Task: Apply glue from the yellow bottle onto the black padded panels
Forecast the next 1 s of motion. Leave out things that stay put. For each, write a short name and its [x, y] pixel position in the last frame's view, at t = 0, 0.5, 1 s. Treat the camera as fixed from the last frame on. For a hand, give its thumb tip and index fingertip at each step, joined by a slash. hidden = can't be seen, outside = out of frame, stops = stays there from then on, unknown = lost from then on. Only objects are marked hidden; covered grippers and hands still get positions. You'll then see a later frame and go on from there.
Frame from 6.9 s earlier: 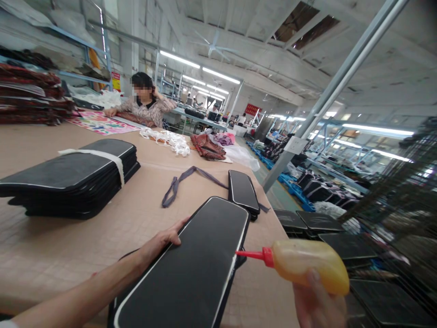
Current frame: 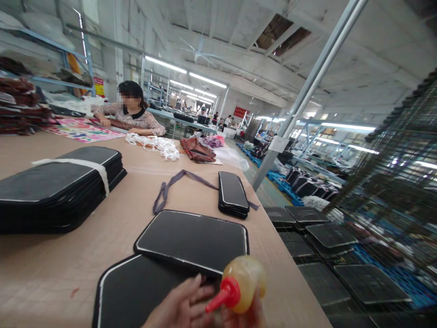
black padded panel with white trim: [193, 241] [198, 241] [180, 253]
left hand: [202, 282]/[202, 284] [213, 218]/[222, 212] [200, 222]/[216, 224]

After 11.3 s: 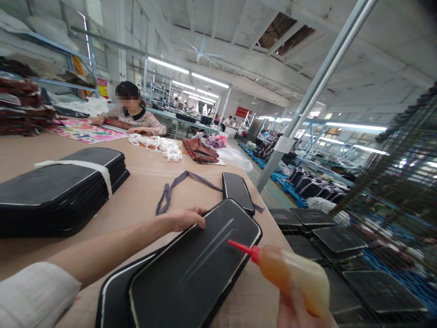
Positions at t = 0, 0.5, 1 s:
right hand: [294, 276]/[307, 274] [291, 268]/[302, 266] [287, 277]/[301, 271]

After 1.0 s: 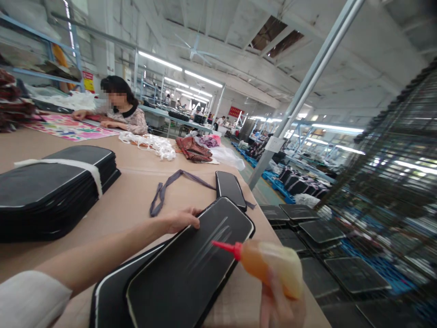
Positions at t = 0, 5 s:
black padded panel with white trim: [111, 299] [228, 237]
left hand: [197, 232]/[216, 223] [250, 207]/[252, 210]

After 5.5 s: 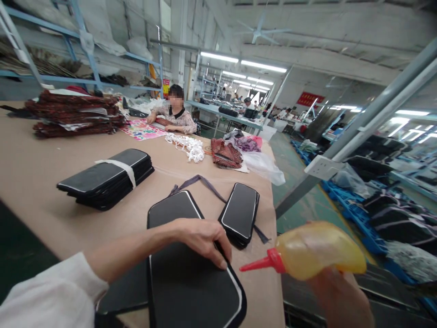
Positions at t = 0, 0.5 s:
black padded panel with white trim: [188, 273] [167, 306]
left hand: [226, 269]/[233, 274] [217, 314]/[221, 324]

